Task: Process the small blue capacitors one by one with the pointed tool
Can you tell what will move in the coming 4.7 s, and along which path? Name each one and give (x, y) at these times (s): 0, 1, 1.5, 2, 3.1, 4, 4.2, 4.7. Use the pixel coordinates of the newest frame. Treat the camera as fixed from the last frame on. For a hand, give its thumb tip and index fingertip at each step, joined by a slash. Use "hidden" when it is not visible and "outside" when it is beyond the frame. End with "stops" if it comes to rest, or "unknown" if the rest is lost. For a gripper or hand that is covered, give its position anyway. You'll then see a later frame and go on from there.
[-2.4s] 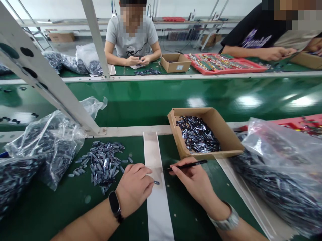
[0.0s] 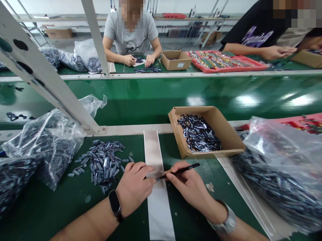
black pointed tweezers: (179, 171) (192, 169) (185, 164) (184, 163) (184, 164) (177, 169) stops
left hand: (152, 180)/(154, 184) (136, 169)/(139, 173) (152, 176)/(152, 179) (146, 176)/(149, 181) (147, 176)/(149, 182) stops
right hand: (166, 172)/(173, 172) (175, 169)/(176, 167) (171, 164)/(174, 166) (170, 162)/(173, 163) (174, 162)/(179, 164) (163, 168)/(170, 170) (164, 169)/(169, 171) (163, 170)/(167, 172)

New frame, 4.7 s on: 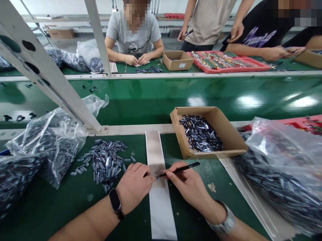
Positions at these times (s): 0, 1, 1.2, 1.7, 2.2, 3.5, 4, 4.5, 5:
black pointed tweezers: (179, 169) (207, 166) (188, 166) (186, 164) (187, 167) (178, 171) (179, 172) (181, 177) hidden
left hand: (149, 178)/(151, 181) (132, 161)/(135, 164) (146, 174)/(148, 178) (149, 178)/(153, 181) (149, 178)/(152, 183) (151, 180)/(153, 183) (150, 179)/(151, 183) (148, 180)/(153, 183) (123, 159)/(127, 158)
right hand: (166, 169)/(169, 172) (195, 165)/(200, 162) (176, 168)/(181, 165) (174, 165)/(180, 164) (175, 166)/(181, 166) (165, 172)/(171, 172) (168, 174)/(173, 174) (168, 176)/(173, 176) unknown

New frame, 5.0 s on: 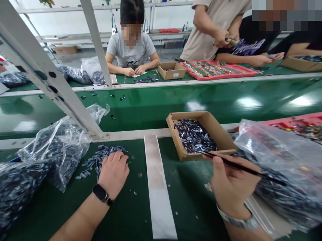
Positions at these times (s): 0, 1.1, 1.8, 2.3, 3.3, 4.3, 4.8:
black pointed tweezers: hidden (181, 164) (175, 169) (173, 170) (174, 172) (183, 165) (181, 166)
left hand: (125, 162)/(128, 161) (148, 179)/(152, 183) (147, 180)/(152, 184) (147, 180)/(152, 184) (148, 182)/(153, 184) (149, 183)/(152, 184) (149, 183)/(152, 187)

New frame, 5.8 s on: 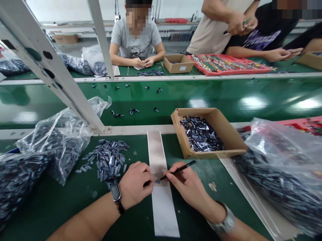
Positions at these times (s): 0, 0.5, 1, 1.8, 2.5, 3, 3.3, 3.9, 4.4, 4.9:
black pointed tweezers: (178, 171) (178, 171) (180, 173) (210, 167) (187, 164) (186, 163) (185, 163) (179, 169) stops
small blue capacitor: (157, 181) (157, 181) (158, 181) (164, 142) stops
left hand: (150, 180)/(153, 185) (150, 181)/(154, 184) (151, 182)/(156, 185) (131, 172)/(132, 176) (152, 181)/(155, 182) (151, 179)/(155, 183) stops
right hand: (166, 171)/(171, 172) (165, 171)/(170, 173) (168, 173)/(171, 173) (191, 165)/(195, 162) (176, 164)/(179, 164) (174, 163)/(179, 163) (175, 162)/(180, 164) (167, 170)/(172, 171) stops

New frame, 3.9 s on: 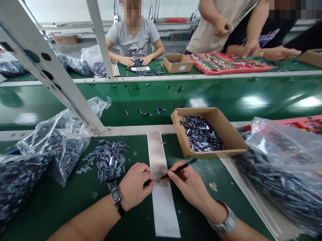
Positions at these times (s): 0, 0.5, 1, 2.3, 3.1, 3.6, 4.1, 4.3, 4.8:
black pointed tweezers: (179, 169) (178, 170) (179, 171) (205, 167) (185, 164) (186, 163) (185, 163) (185, 163) (191, 164)
left hand: (152, 180)/(155, 183) (151, 180)/(154, 183) (151, 181)/(153, 184) (120, 153)/(126, 152) (149, 185)/(155, 181) (151, 181)/(153, 186) stops
right hand: (167, 170)/(172, 171) (165, 171)/(170, 172) (167, 172)/(171, 172) (187, 166)/(192, 165) (172, 165)/(176, 165) (174, 162)/(179, 164) (173, 162)/(178, 163) (173, 163)/(177, 162) (177, 162)/(183, 163)

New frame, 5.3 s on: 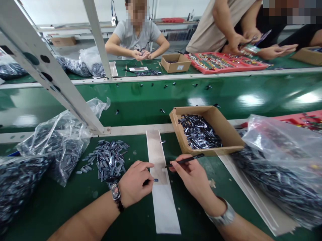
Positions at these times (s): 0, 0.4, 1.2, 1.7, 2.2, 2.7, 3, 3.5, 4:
black pointed tweezers: (184, 161) (184, 161) (177, 168) (177, 168) (176, 170) (188, 169) (235, 164) (183, 162) (182, 161)
left hand: (150, 179)/(152, 183) (150, 180)/(152, 184) (149, 181)/(152, 185) (150, 180)/(152, 185) (152, 181)/(154, 183) (138, 164)/(141, 163) (121, 152)/(122, 156) (149, 178)/(156, 181) (153, 178)/(151, 181)
right hand: (172, 160)/(177, 161) (172, 160)/(178, 161) (165, 168)/(171, 170) (164, 168)/(170, 170) (164, 170)/(169, 172) (174, 168)/(179, 168) (216, 154)/(227, 159) (172, 162)/(175, 163) (172, 161)/(176, 162)

